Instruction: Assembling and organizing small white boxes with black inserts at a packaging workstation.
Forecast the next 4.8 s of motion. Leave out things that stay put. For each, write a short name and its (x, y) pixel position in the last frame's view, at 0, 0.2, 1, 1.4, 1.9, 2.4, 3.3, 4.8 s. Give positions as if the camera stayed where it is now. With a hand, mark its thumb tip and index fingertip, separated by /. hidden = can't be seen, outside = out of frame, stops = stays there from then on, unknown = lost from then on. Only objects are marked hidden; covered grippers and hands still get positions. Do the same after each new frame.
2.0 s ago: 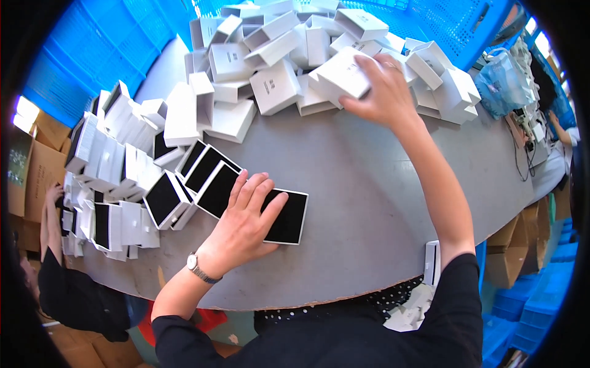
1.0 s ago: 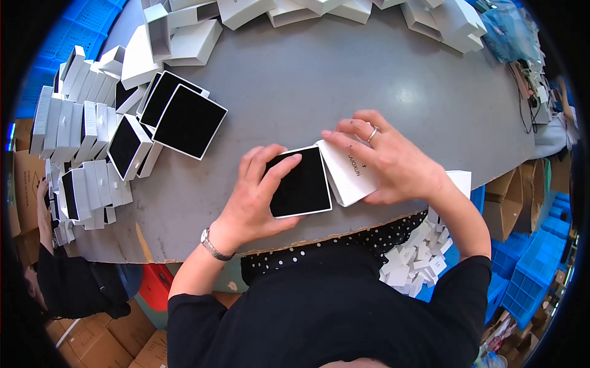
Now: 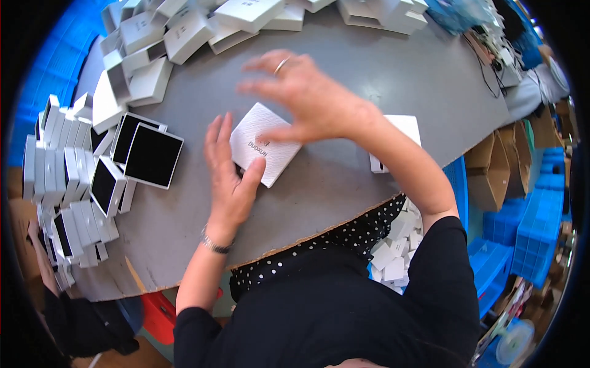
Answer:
white printed box sleeve: (265, 144) (258, 149) (315, 154) (412, 161) hidden hidden hidden hidden
closed white box: (396, 140) (396, 140) (431, 183) hidden hidden hidden hidden hidden
white box tray with black insert: (153, 155) (153, 155) (153, 155) (153, 155) (214, 171) (226, 165) (258, 190) hidden
white printed box sleeve: (249, 12) (249, 12) (249, 12) (249, 12) (244, 10) (299, 90) (291, 177) (426, 168)
white box tray with black insert: (130, 132) (130, 132) (130, 132) (130, 132) (130, 132) (130, 132) (130, 132) (205, 168)
white printed box sleeve: (188, 36) (188, 36) (188, 36) (188, 36) (188, 36) (188, 36) (188, 36) (273, 126)
left hand: (261, 163)/(222, 116) (267, 190)/(229, 124) (299, 181)/(310, 139) (206, 175)/(181, 140) (235, 196)/(203, 149) (248, 204)/(202, 146) (272, 216)/(257, 144) (222, 197)/(199, 141)
right hand: (270, 145)/(250, 85) (353, 140)/(374, 78) (371, 199)/(384, 135) (409, 181)/(425, 141) (257, 29)/outside (315, 121)/(305, 83) (311, 200)/(285, 187) (296, 145)/(267, 115)

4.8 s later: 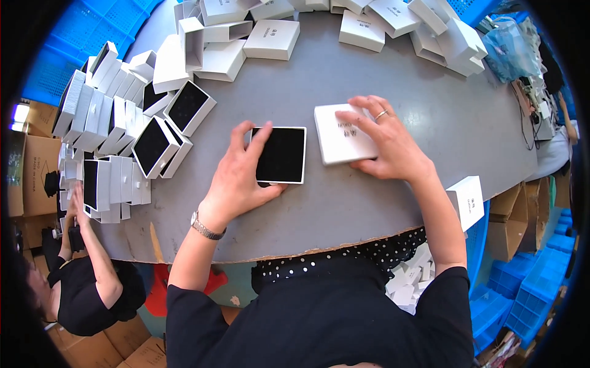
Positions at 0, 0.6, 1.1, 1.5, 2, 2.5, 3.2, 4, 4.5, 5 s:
white box tray with black insert: (277, 155) (297, 166) (311, 180) (310, 175) hidden hidden hidden hidden hidden hidden
white printed box sleeve: (346, 133) (357, 166) (362, 176) (350, 173) (335, 186) hidden hidden hidden hidden hidden
white box tray with black insert: (189, 108) (189, 108) (189, 108) (189, 108) (189, 108) (198, 106) (262, 129) (282, 143) (285, 144) (286, 137)
white printed box sleeve: (272, 39) (272, 39) (272, 39) (272, 39) (272, 39) (272, 39) (337, 113) (335, 135) (337, 137) (330, 138)
left hand: (279, 186)/(271, 128) (287, 195)/(288, 141) (290, 208)/(311, 157) (301, 187)/(278, 114) (303, 158)/(300, 110) (211, 136)/(203, 119) (269, 163)/(255, 122) (281, 176)/(274, 133) (287, 178)/(277, 136) (282, 148)/(251, 93)
right hand: (360, 155)/(342, 122) (355, 191)/(350, 171) (355, 201)/(348, 180) (353, 202)/(341, 185) (338, 217)/(319, 200) (430, 164)/(437, 140) (354, 142)/(337, 96) (346, 165)/(329, 121) (347, 167)/(329, 124) (337, 169)/(322, 124)

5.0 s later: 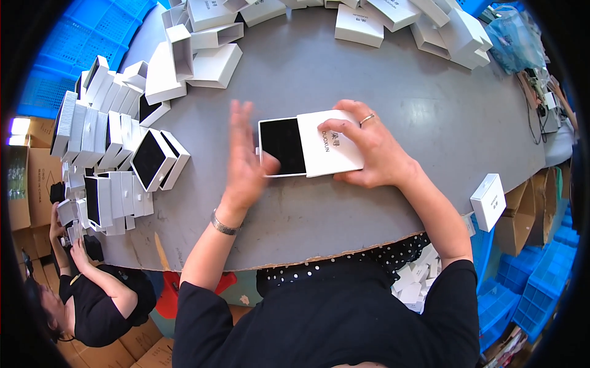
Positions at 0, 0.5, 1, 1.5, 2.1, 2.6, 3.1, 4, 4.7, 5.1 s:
white printed box sleeve: (330, 143) (396, 153) hidden hidden hidden hidden hidden hidden hidden hidden
white box tray with black insert: (153, 159) (153, 159) (169, 149) (290, 187) (300, 184) (301, 185) (306, 182) hidden hidden hidden
white printed box sleeve: (360, 25) (360, 25) (363, 25) (358, 121) (355, 180) (355, 181) (353, 180) (446, 178) hidden hidden
white box tray with black insert: (175, 160) (175, 160) (175, 160) (175, 160) (175, 160) (175, 160) (175, 160) (175, 160) (238, 169) (241, 174)
white printed box sleeve: (393, 11) (393, 11) (393, 11) (393, 11) (393, 11) (393, 11) (393, 11) (393, 11) (386, 14) (356, 86)
left hand: (278, 157)/(245, 99) (231, 151)/(203, 115) (200, 165)/(174, 145) (284, 222)/(269, 217) (292, 212)/(281, 195) (292, 213)/(285, 196) (308, 211)/(298, 179) (245, 172)/(218, 137) (280, 200)/(252, 185) (255, 199)/(238, 183)
right hand: (340, 173)/(321, 128) (410, 187)/(410, 140) (341, 52)/(352, 20) (369, 157)/(365, 128) (362, 206)/(352, 186) (364, 205)/(353, 187) (365, 203)/(351, 182) (434, 199)/(438, 171) (392, 44)/(389, 7) (354, 120)/(370, 53)

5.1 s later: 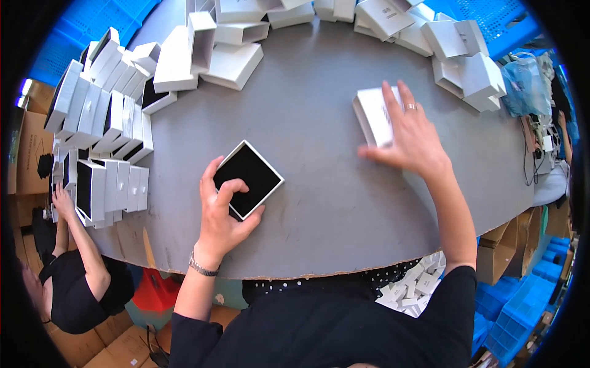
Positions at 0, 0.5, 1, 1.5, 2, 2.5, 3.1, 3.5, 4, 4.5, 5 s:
white box tray with black insert: (246, 179) (299, 186) (298, 194) (313, 190) (297, 200) (306, 196) hidden hidden hidden hidden hidden
white printed box sleeve: (380, 117) (354, 181) (345, 189) (354, 183) (337, 195) (330, 197) (437, 243) (459, 212) stops
white box tray with black insert: (158, 95) (158, 95) (158, 95) (158, 95) (158, 95) (158, 95) (158, 95) (159, 86) (226, 163) (255, 201) (218, 178)
white printed box sleeve: (174, 60) (174, 60) (174, 60) (174, 60) (174, 60) (174, 60) (175, 51) (263, 85) (293, 117) (341, 143) (296, 136)
white printed box sleeve: (201, 42) (201, 42) (201, 42) (201, 42) (201, 42) (201, 42) (203, 41) (385, 62) stops
left hand: (257, 206)/(243, 189) (292, 211)/(288, 190) (308, 216)/(289, 148) (309, 179)/(293, 130) (288, 168)/(279, 127) (238, 150)/(258, 111) (210, 75)/(184, 54) (196, 92)/(173, 76) (247, 187)/(230, 162) (242, 226)/(231, 205) (227, 208)/(205, 191)
right hand: (365, 144)/(391, 82) (356, 207)/(367, 144) (349, 216)/(356, 154) (350, 209)/(352, 147) (337, 217)/(332, 159) (322, 220)/(319, 164) (425, 228)/(442, 195) (355, 185)/(358, 153) (303, 152)/(288, 111) (352, 141)/(350, 119) (313, 175)/(294, 129)

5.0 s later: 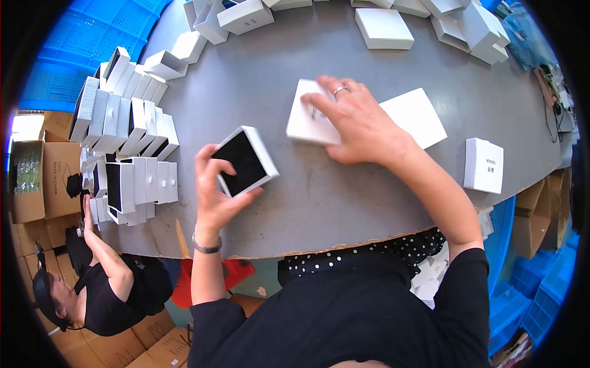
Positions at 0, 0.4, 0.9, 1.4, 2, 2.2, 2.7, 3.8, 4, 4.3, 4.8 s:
white box tray with black insert: (243, 163) (275, 175) hidden hidden hidden hidden hidden hidden hidden hidden hidden
white printed box sleeve: (315, 113) (323, 164) (307, 174) (480, 221) hidden hidden hidden hidden hidden hidden hidden
white printed box sleeve: (415, 120) (415, 120) (415, 120) (415, 120) (390, 173) (389, 181) (411, 147) (373, 162) (375, 164) (374, 172) (351, 181)
white box tray with black insert: (120, 187) (120, 187) (120, 187) (123, 180) (296, 164) (302, 165) (329, 172) (328, 162) (331, 168) (337, 177) hidden
left hand: (255, 190)/(231, 175) (280, 200)/(262, 178) (300, 181)/(270, 121) (140, 181)/(115, 173) (305, 202)/(299, 153) (298, 199)/(299, 133) (310, 201)/(323, 132) (334, 193)/(321, 120) (329, 184)/(306, 113) (328, 156)/(321, 111) (327, 156)/(311, 106)
right hand: (336, 146)/(309, 103) (335, 185)/(301, 146) (316, 200)/(284, 163) (470, 236)/(484, 199) (402, 213)/(400, 149) (393, 220)/(370, 159) (415, 143)/(414, 122) (371, 187)/(357, 148) (377, 191)/(360, 153) (380, 198)/(359, 165) (365, 201)/(339, 165)

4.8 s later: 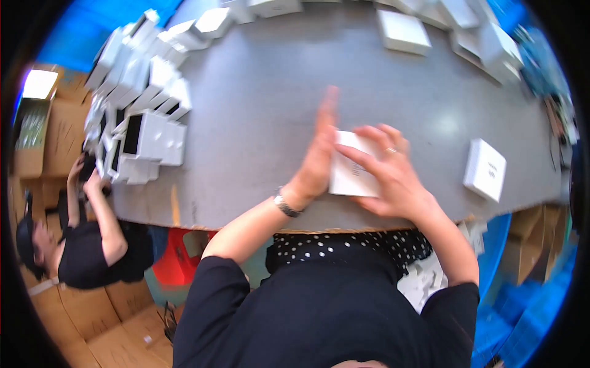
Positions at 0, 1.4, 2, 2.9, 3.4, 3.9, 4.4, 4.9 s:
white printed box sleeve: (355, 165) (489, 192) (489, 192) (489, 192) (489, 192) (489, 192) hidden hidden
white printed box sleeve: (403, 32) (392, 159) (386, 182) (389, 144) (369, 146) (478, 187) hidden hidden
white box tray with black insert: (139, 133) (303, 140) (317, 147) (340, 137) (340, 135) hidden hidden hidden
white box tray with black insert: hidden (162, 127) (162, 127) (162, 127) (162, 127) (155, 119) (326, 151) (312, 144)
left hand: (336, 135)/(328, 91) (305, 175)/(306, 127) (312, 179)/(313, 129) (330, 174)/(337, 128) (351, 160)/(337, 100) (186, 127)/(166, 117) (322, 198)/(304, 177) (306, 181)/(293, 156)
right hand: (365, 192)/(345, 150) (377, 178)/(383, 128) (379, 219)/(374, 173) (380, 175)/(379, 122) (363, 176)/(351, 127) (471, 212)/(491, 168) (393, 23)/outside (399, 51)/(404, 26)

